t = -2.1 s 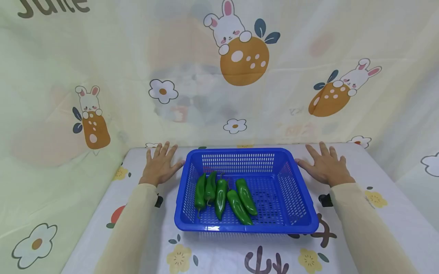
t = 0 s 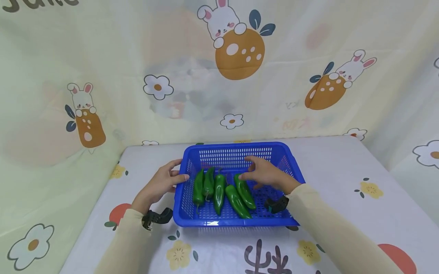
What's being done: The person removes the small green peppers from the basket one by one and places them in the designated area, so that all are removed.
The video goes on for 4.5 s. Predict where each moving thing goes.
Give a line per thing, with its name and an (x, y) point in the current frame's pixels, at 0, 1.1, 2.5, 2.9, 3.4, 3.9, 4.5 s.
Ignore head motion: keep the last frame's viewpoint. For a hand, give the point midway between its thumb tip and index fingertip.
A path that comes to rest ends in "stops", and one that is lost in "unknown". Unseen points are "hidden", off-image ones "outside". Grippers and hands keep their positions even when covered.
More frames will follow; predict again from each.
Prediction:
small green pepper: (245, 191) (244, 192) (245, 195) (245, 194) (246, 189) (248, 185) (255, 181)
right hand: (248, 166) (246, 179) (246, 187) (247, 186) (248, 180) (249, 175) (256, 171)

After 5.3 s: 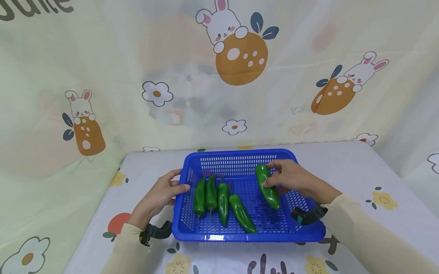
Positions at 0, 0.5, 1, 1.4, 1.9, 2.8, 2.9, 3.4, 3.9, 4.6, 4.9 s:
small green pepper: (268, 186) (275, 182) (282, 177) (289, 175) (294, 173) (307, 169) (309, 169) (314, 171) (317, 174) (318, 179) (317, 181)
right hand: (269, 174) (276, 170) (283, 165) (291, 162) (295, 161) (310, 156) (311, 156) (316, 158) (320, 161) (322, 168) (323, 170)

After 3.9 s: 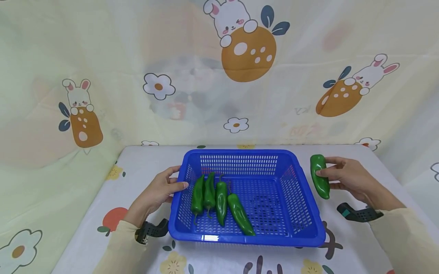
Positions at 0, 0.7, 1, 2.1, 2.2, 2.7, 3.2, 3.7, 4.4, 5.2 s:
small green pepper: (320, 177) (320, 182) (319, 184) stops
right hand: (323, 164) (324, 170) (325, 173) (323, 177) (323, 177) (324, 177) (325, 175) (328, 171) (312, 161) (274, 165)

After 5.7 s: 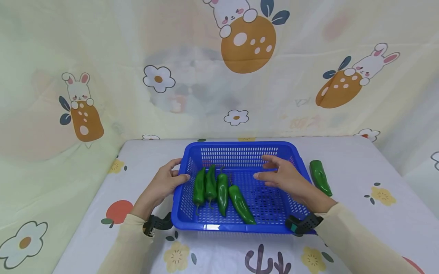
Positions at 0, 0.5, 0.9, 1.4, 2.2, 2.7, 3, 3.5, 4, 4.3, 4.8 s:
small green pepper: (241, 205) (241, 205) (241, 205) (241, 205) (241, 205) (242, 206) (245, 205) (247, 205) (247, 204) (247, 200) (249, 194)
right hand: (264, 164) (254, 171) (247, 175) (242, 181) (239, 191) (240, 197) (242, 194) (243, 194) (243, 192) (244, 189) (246, 181)

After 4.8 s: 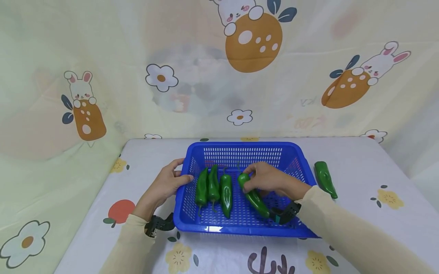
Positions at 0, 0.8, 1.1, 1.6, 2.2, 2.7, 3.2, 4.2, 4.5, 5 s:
small green pepper: (252, 196) (265, 188) (271, 185) (280, 180) (292, 176) (301, 172) (309, 172) (327, 169) (333, 169) (338, 170)
right hand: (249, 183) (261, 172) (266, 169) (276, 163) (287, 158) (296, 156) (304, 154) (325, 151) (331, 151) (338, 153)

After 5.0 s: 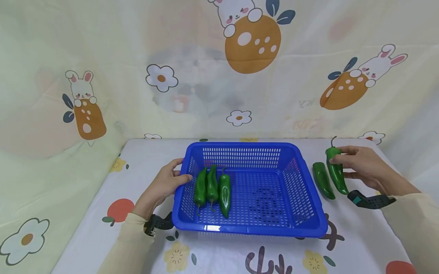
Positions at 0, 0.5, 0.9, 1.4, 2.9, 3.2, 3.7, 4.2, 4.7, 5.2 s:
right hand: (336, 154) (340, 158) (342, 161) (340, 164) (339, 166) (342, 162) (334, 149) (301, 143) (266, 153) (251, 161)

